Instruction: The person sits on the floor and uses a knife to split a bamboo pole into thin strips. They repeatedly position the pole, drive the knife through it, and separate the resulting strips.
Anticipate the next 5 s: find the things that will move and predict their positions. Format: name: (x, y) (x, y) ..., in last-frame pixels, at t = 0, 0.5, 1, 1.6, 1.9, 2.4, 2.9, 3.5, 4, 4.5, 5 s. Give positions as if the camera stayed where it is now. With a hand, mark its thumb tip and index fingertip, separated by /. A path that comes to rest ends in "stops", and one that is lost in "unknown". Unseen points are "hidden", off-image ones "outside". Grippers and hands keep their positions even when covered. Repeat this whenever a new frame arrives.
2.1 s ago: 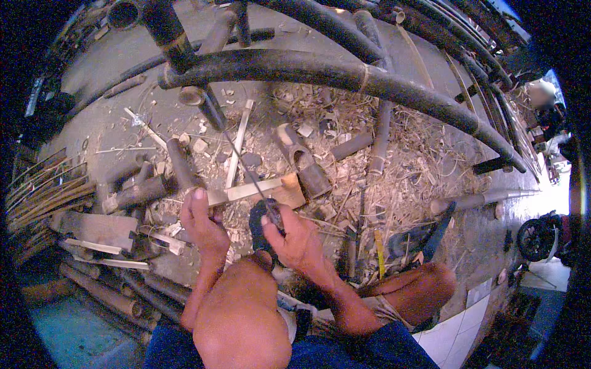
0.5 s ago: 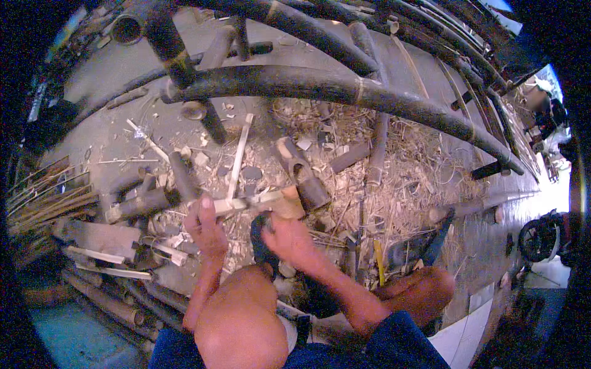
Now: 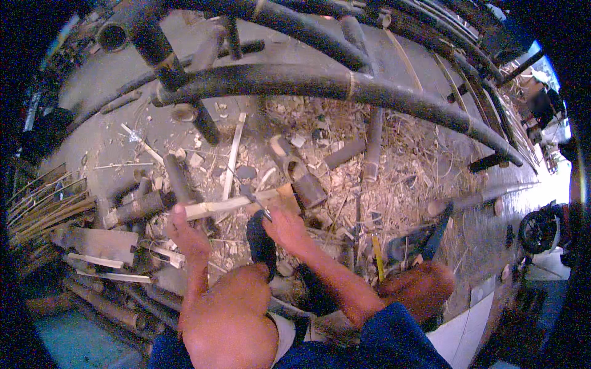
long knife with dark handle: (248, 194) (237, 203) (265, 198) (279, 194) (276, 187) (289, 201) (234, 200) (234, 208) (233, 207) (274, 192) (292, 196)
left hand: (180, 208)/(191, 204) (183, 206)/(187, 203) (186, 207)/(182, 202) (182, 200)/(189, 199) (195, 208)/(184, 196) (166, 201)/(164, 199) (206, 202)/(202, 199) (217, 211)/(209, 211) (203, 216)/(196, 215) (202, 210)/(196, 209) (181, 207)/(180, 203)
right hand: (262, 226)/(269, 217) (266, 225)/(275, 223) (277, 224)/(287, 218) (288, 223)/(298, 222) (286, 219)/(294, 218) (293, 231)/(303, 229) (256, 232)/(268, 226) (262, 237)/(272, 227) (257, 238)/(265, 230) (283, 223)/(293, 216) (298, 226)/(305, 224)

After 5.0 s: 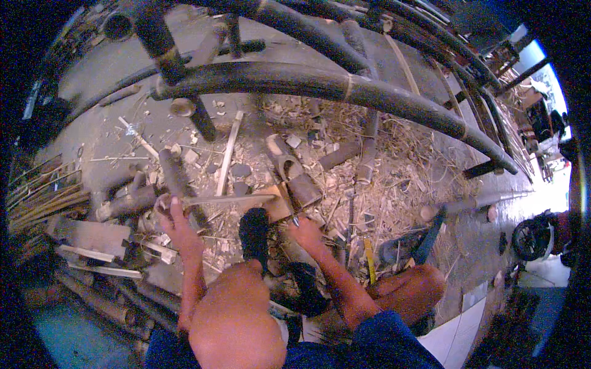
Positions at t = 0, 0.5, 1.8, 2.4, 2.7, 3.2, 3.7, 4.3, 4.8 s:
long knife with dark handle: (285, 196) (220, 188) (274, 203) (235, 226) (229, 213) (263, 203) (279, 198) (273, 173) (286, 192)
flat split bamboo strip: (218, 199) (224, 205) (224, 207) (230, 226) (223, 221) (223, 222) (223, 204) (221, 192) (210, 198)
left hand: (174, 201)/(173, 197) (202, 213)/(197, 205) (194, 221)/(190, 216) (212, 254)/(216, 241) (203, 247)/(204, 233) (200, 246)/(202, 235) (199, 223)/(200, 210) (188, 198)/(190, 191) (164, 204)/(165, 202)
right hand: (290, 226)/(298, 225) (248, 231)/(260, 225) (277, 229)/(286, 224) (260, 248)/(269, 236) (258, 244)/(266, 233) (274, 230)/(284, 225) (283, 219)/(294, 216) (282, 207)/(294, 205) (289, 219)/(298, 227)

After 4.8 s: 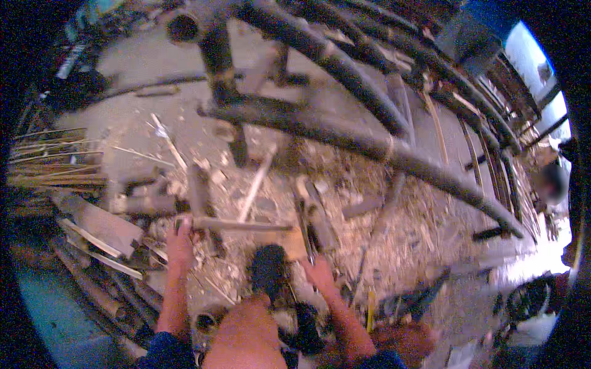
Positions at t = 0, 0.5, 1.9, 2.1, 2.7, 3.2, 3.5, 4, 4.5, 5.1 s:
long knife with dark handle: (304, 232) (288, 215) (304, 254) (286, 243) (268, 238) (248, 243) (267, 240) (239, 216) (244, 221) (282, 238)
flat split bamboo strip: (233, 225) (247, 256) (229, 225) (229, 233) (244, 240) (252, 241) (253, 239) (259, 242) stops
left hand: (186, 220)/(187, 218) (228, 254)/(209, 239) (217, 209)/(225, 215) (183, 213)/(196, 220) (199, 224)/(218, 234) (211, 225)/(227, 234) (216, 224)/(228, 232) (226, 234)/(237, 240) (231, 231)/(238, 238) (221, 227)/(230, 234)
right hand: (302, 259)/(308, 268) (288, 248)/(287, 257) (295, 278)/(304, 279) (286, 273)/(296, 272) (277, 266)/(284, 261) (266, 268)/(274, 260) (276, 264)/(283, 258) (274, 260)/(281, 254) (275, 259)/(283, 257) (286, 262)/(293, 263)

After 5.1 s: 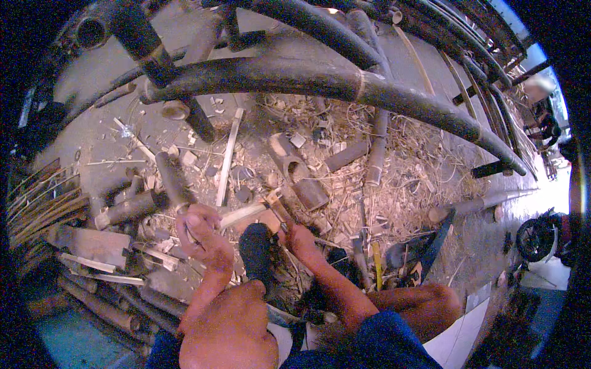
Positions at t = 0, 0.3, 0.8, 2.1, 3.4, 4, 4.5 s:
long knife with dark handle: (268, 205) (255, 207) (227, 214) (273, 203) (242, 209) (265, 209) (261, 215)
flat split bamboo strip: (229, 218) (225, 217) (220, 219) (210, 220) (217, 220) (215, 218) (208, 218)
left hand: (183, 216)/(198, 220) (176, 210)/(193, 218) (165, 209)/(185, 224) (152, 210)/(168, 219) (163, 210)/(176, 222) (161, 210)/(175, 220) (162, 203)/(177, 214)
right hand: (277, 230)/(285, 229) (276, 239)/(288, 237) (258, 240)/(264, 233) (282, 234)/(292, 232) (274, 237)/(284, 232) (275, 234)/(286, 232) (279, 240)/(290, 238)

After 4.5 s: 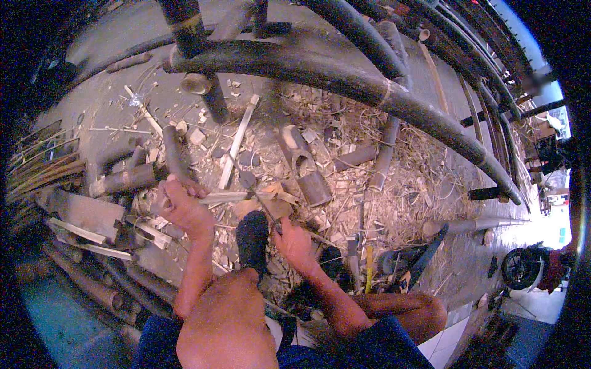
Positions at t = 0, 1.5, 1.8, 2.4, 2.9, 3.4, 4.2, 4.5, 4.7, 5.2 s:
long knife with dark handle: (262, 204) (234, 198) (262, 201) (226, 198) (256, 202) (242, 200) (277, 194) (270, 190) (271, 188) (279, 196)
flat split bamboo strip: (216, 197) (227, 202) (224, 197) (226, 207) (225, 205) (231, 204) (216, 198) (212, 196) (212, 198) (219, 227)
left hand: (170, 176)/(183, 189) (174, 175)/(185, 192) (174, 170)/(185, 187) (182, 190)/(191, 207) (183, 192)/(189, 207) (187, 187)/(192, 202) (163, 178)/(172, 190) (155, 178)/(165, 190) (153, 183)/(164, 195) (188, 219)/(212, 228)
right hand: (277, 231)/(288, 230) (268, 229)/(279, 226) (278, 227)/(287, 226) (251, 240)/(261, 226) (264, 234)/(275, 225) (266, 234)/(277, 223) (281, 222)/(291, 224) (274, 212)/(285, 214) (278, 217)/(288, 215) (285, 229)/(291, 232)

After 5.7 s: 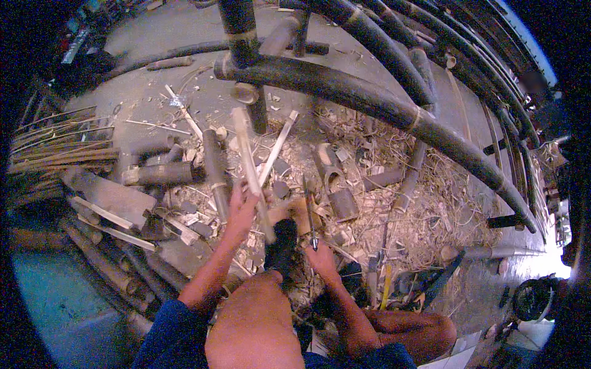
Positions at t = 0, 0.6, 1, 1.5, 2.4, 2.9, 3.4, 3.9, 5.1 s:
long knife with dark handle: (309, 212) (300, 219) (274, 214) (272, 216) (270, 206) (259, 214) (294, 211) (285, 211) (312, 218)
flat split bamboo strip: (251, 175) (252, 197) (269, 214) (272, 215) (276, 218) (274, 215) (270, 213) (275, 216) (256, 224)
left hand: (257, 192)/(255, 184) (198, 165)/(214, 174) (221, 194)/(237, 210) (216, 197)/(235, 210) (224, 194)/(242, 217) (220, 193)/(242, 212) (217, 192)/(239, 211) (219, 192)/(241, 210) (253, 207)/(258, 213)
right hand: (307, 246)/(313, 247) (302, 244)/(310, 241) (281, 242)/(291, 229) (278, 247)/(288, 234) (280, 243)/(288, 236) (282, 242)/(290, 232) (293, 238)/(302, 232) (299, 243)/(307, 238) (312, 247)/(319, 247)

